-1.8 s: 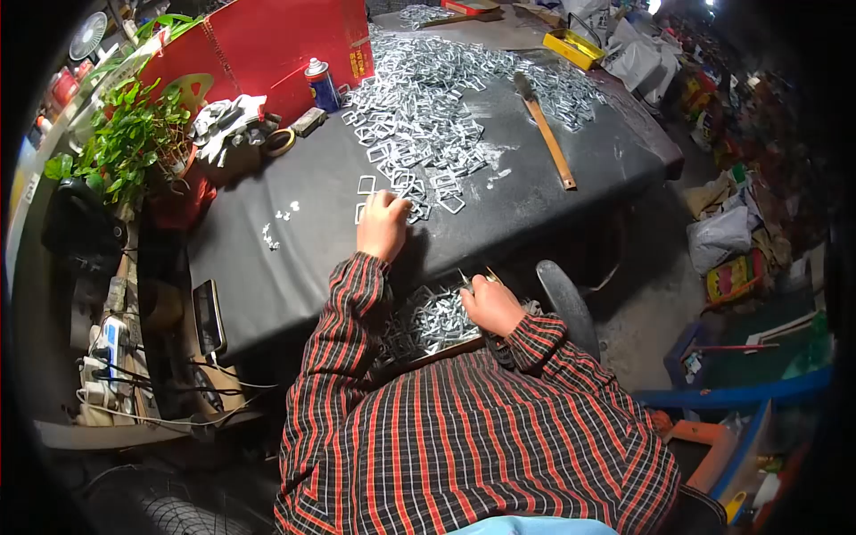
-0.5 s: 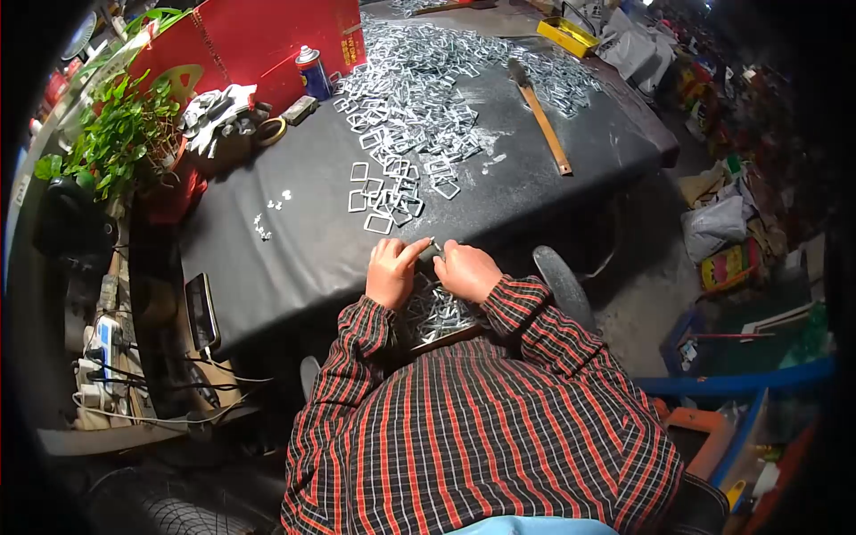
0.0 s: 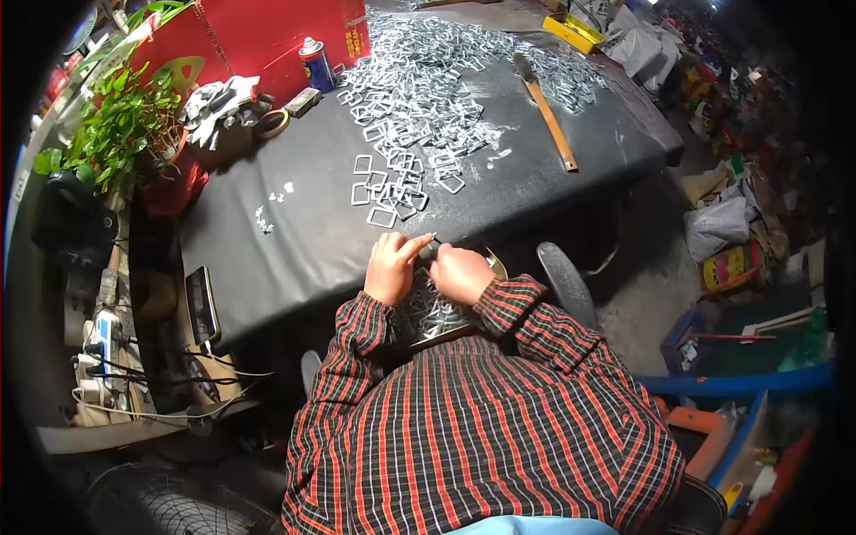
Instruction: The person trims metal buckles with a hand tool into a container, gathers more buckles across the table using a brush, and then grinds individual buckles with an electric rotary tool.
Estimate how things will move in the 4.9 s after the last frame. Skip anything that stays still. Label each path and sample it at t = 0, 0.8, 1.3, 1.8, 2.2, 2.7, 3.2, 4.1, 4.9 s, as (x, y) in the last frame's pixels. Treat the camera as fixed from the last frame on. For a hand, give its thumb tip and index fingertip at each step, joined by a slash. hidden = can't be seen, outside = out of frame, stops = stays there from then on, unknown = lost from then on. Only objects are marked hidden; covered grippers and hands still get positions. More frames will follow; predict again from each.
small pointed trimming tool: (435, 251) (463, 268) (451, 260) (445, 248) (440, 255) (469, 266) (467, 269) (443, 248) (443, 255)
rectangular metal buckle: (381, 217) (379, 212) (432, 241) (435, 246) (432, 244) hidden hidden hidden hidden
left hand: (415, 255)/(428, 236) (385, 224)/(388, 219) (418, 253)/(428, 234) (417, 256)/(431, 237) (417, 258)/(429, 238) (408, 195)/(410, 186) (405, 175)/(403, 169) (418, 255)/(431, 235) (417, 255)/(426, 235)
right hand: (434, 265)/(448, 264) (459, 276)/(474, 277) (448, 273)/(465, 271) (442, 259)/(459, 257) (436, 271)/(452, 269) (466, 275)/(480, 276) (464, 277)/(480, 277) (441, 257)/(455, 262) (440, 267)/(456, 269)

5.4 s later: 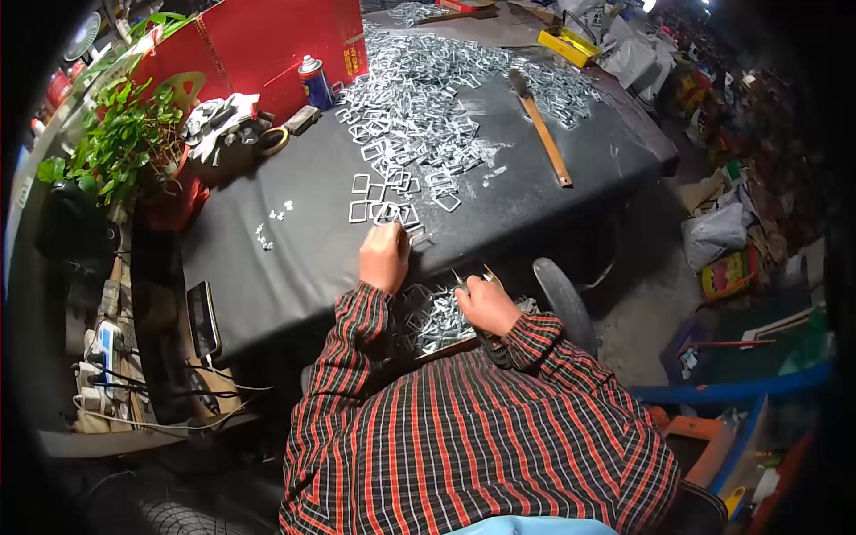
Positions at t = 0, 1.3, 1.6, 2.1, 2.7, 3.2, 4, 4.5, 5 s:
small pointed trimming tool: (461, 284) (433, 271) (455, 284) (441, 277) (434, 269) (459, 280) (443, 277) (435, 267) (428, 275)
rectangular metal buckle: (400, 234) (424, 265) hidden hidden hidden hidden hidden hidden hidden
rectangular metal buckle: (413, 234) (413, 234) (399, 247) (430, 261) (427, 266) hidden hidden hidden hidden
rectangular metal buckle: (408, 214) (408, 214) (408, 214) (408, 214) (408, 214) (408, 214) (427, 261) stops
left hand: (405, 238)/(401, 229) (411, 275)/(422, 257) (398, 244)/(400, 232) (415, 271)/(424, 253) (410, 274)/(425, 256) (407, 268)/(418, 256) (413, 267)/(422, 250) (408, 275)/(422, 255) (406, 276)/(421, 257)
right hand: (456, 292)/(471, 294) (429, 285)/(445, 283) (451, 293)/(466, 293) (439, 285)/(454, 286) (432, 283)/(448, 281) (454, 286)/(468, 288) (443, 289)/(458, 289) (433, 276)/(448, 277) (423, 288)/(439, 287)

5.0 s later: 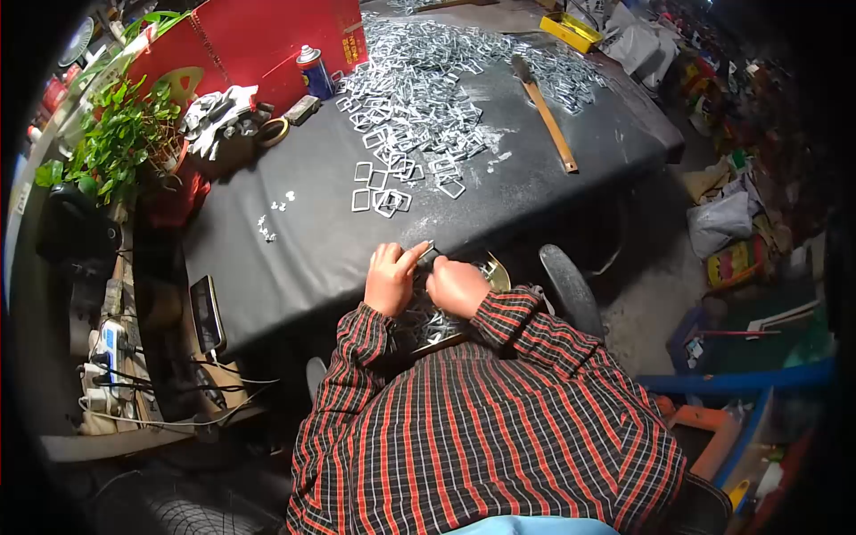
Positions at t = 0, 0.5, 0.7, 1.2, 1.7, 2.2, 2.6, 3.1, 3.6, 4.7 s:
small pointed trimming tool: (433, 263) (463, 270) (465, 269) (448, 254) (437, 263) (468, 268) (459, 267) (450, 250) (438, 263) (451, 254)
rectangular metal buckle: hidden hidden (402, 199) (439, 250) (439, 251) hidden hidden hidden hidden hidden
rectangular metal buckle: hidden hidden hidden (402, 210) (402, 210) (402, 210) (438, 242) (442, 249) (441, 248) hidden
rectangular metal buckle: hidden hidden hidden (399, 200) (399, 200) (399, 200) (399, 200) (399, 200) (399, 200) (440, 248)
left hand: (411, 264)/(425, 244) (394, 194)/(397, 180) (407, 217)/(410, 205) (423, 260)/(437, 242) (419, 262)/(435, 244) (417, 237)/(425, 220) (422, 250)/(429, 234) (423, 259)/(438, 242) (420, 261)/(436, 243) (425, 256)/(438, 237)
right hand: (429, 277)/(444, 276) (460, 279)/(476, 279) (461, 279)/(476, 279) (445, 267)/(461, 267) (434, 277)/(450, 275) (465, 276)/(478, 278) (458, 278)/(473, 279) (448, 262)/(464, 261) (433, 276)/(449, 275) (450, 267)/(465, 268)

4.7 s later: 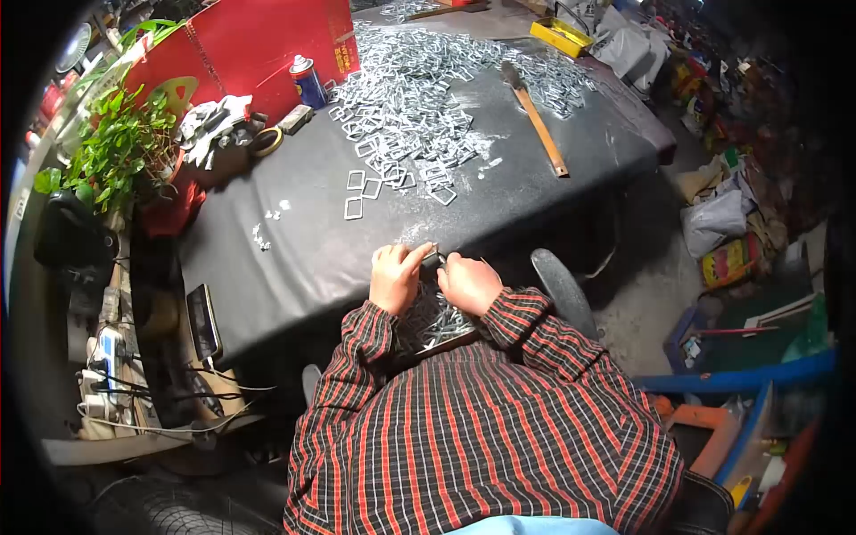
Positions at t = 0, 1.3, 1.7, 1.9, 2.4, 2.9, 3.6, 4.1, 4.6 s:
small pointed trimming tool: (443, 259) (457, 277) (451, 274) (441, 260) (433, 270) (473, 276) (456, 280) (434, 258) (425, 272)
rectangular metal buckle: (353, 209) (368, 213) (435, 250) (433, 255) (433, 256) hidden hidden hidden hidden
left hand: (417, 262)/(429, 243) (355, 209)/(344, 209) (421, 260)/(431, 243) (419, 266)/(430, 246) (415, 270)/(429, 250) (396, 196)/(386, 199) (414, 259)/(419, 246) (414, 268)/(424, 248) (407, 271)/(420, 248)
right hand: (441, 273)/(457, 273) (453, 285)/(468, 286) (446, 280)/(462, 280) (440, 273)/(455, 273) (429, 286)/(445, 283) (465, 284)/(480, 286) (454, 289)/(468, 291) (434, 270)/(449, 273) (423, 283)/(438, 283)

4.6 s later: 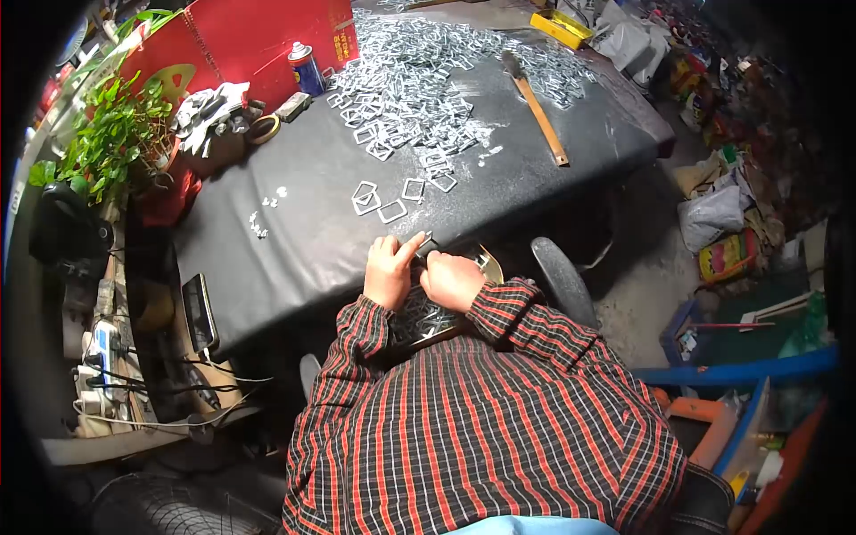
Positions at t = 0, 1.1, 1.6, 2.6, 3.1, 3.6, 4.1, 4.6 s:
small pointed trimming tool: (425, 259) (443, 245) (435, 248) (455, 260) (441, 244) (432, 252) (465, 258) (444, 245)
rectangular metal buckle: (392, 211) (434, 239) (432, 241) hidden hidden hidden hidden hidden
rectangular metal buckle: (366, 202) (366, 202) (366, 202) (435, 236) (432, 241) (429, 241) hidden hidden
rectangular metal buckle: (364, 193) (364, 193) (364, 193) (364, 193) (364, 193) (364, 193) (366, 185) (436, 239)
left hand: (407, 258)/(421, 235) (418, 250)/(430, 233) (415, 252)/(431, 234) (419, 245)/(431, 229) (415, 251)/(430, 232) (412, 253)/(426, 233) (363, 191)/(364, 179) (421, 250)/(436, 229)
right hand: (424, 270)/(438, 270) (440, 257)/(456, 259) (437, 263)/(451, 261) (453, 268)/(467, 269) (440, 254)/(455, 255) (428, 266)/(444, 267) (463, 264)/(477, 268) (443, 259)/(458, 260)

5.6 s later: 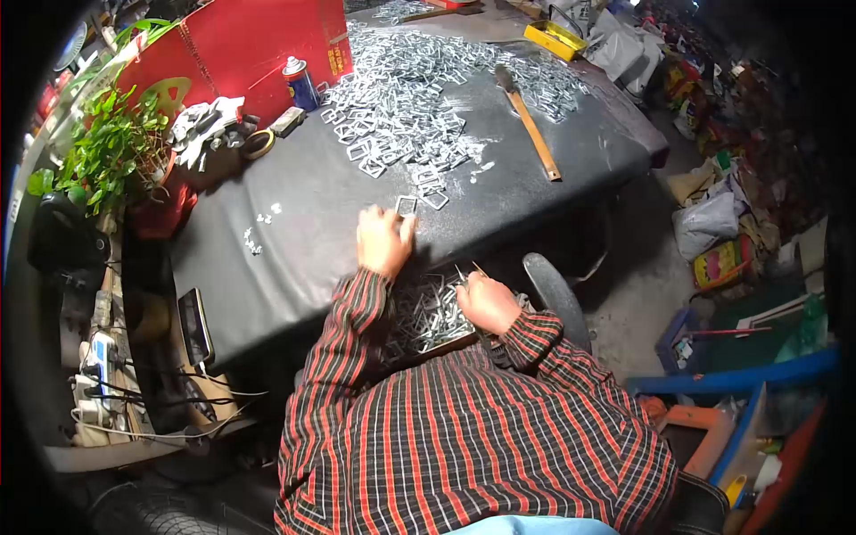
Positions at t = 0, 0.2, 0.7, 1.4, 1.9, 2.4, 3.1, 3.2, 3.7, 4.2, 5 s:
small pointed trimming tool: (463, 280) (464, 279) (459, 280) (462, 275) (444, 257) (438, 264) (477, 279) (469, 281) (435, 262) (425, 270) (461, 278)
rectangular metal buckle: (405, 206) (408, 208) (421, 214) (443, 249) (436, 255) (437, 255) hidden hidden hidden hidden hidden
rectangular metal buckle: hidden hidden hidden hidden hidden hidden (392, 206) (387, 203) (426, 258) (426, 257) hidden
left hand: (408, 222)/(402, 213) (394, 198)/(383, 198) (415, 208)/(415, 203) (426, 263)/(438, 245) (418, 264)/(434, 248) (419, 264)/(432, 249) (389, 204)/(389, 198) (379, 209)/(380, 201) (411, 269)/(424, 250) (408, 270)/(422, 251) (398, 223)/(399, 212)
right hand: (459, 289)/(473, 291) (460, 286)/(476, 289) (457, 292)/(472, 292) (458, 283)/(471, 285) (443, 268)/(456, 270) (434, 282)/(449, 282) (469, 283)/(483, 286) (462, 286)/(477, 290) (434, 275)/(449, 279) (424, 281)/(440, 281) (460, 289)/(472, 292)

